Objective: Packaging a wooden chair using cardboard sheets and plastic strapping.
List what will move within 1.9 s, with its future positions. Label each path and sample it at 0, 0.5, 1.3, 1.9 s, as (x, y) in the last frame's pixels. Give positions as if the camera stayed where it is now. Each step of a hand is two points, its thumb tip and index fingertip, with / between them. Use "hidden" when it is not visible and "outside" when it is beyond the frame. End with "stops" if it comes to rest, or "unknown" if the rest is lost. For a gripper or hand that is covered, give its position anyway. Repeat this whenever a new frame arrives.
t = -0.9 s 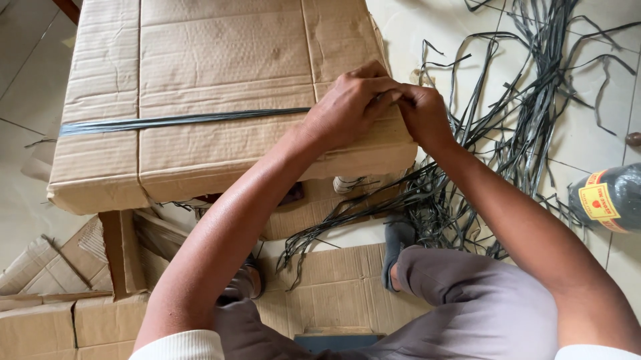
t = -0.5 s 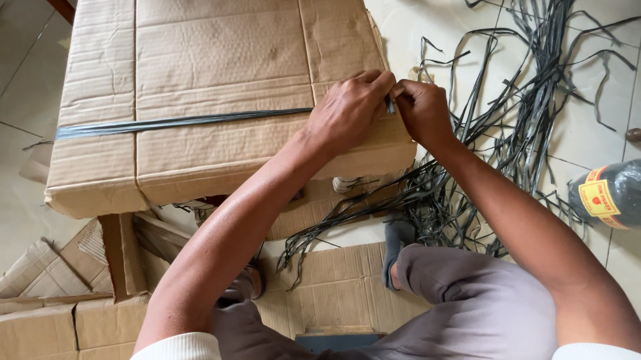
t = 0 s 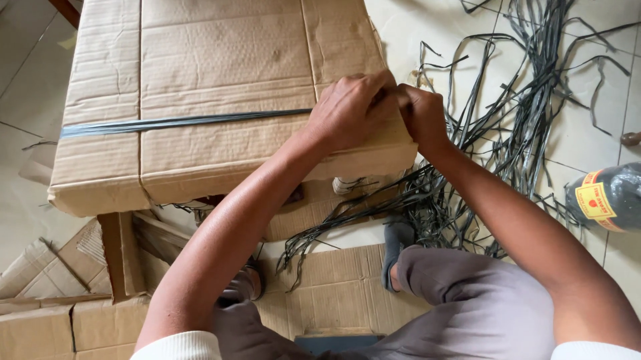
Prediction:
right hand: (395, 99)/(393, 98) (412, 92)/(401, 91) (403, 132)/(395, 129) (400, 105)/(399, 100)

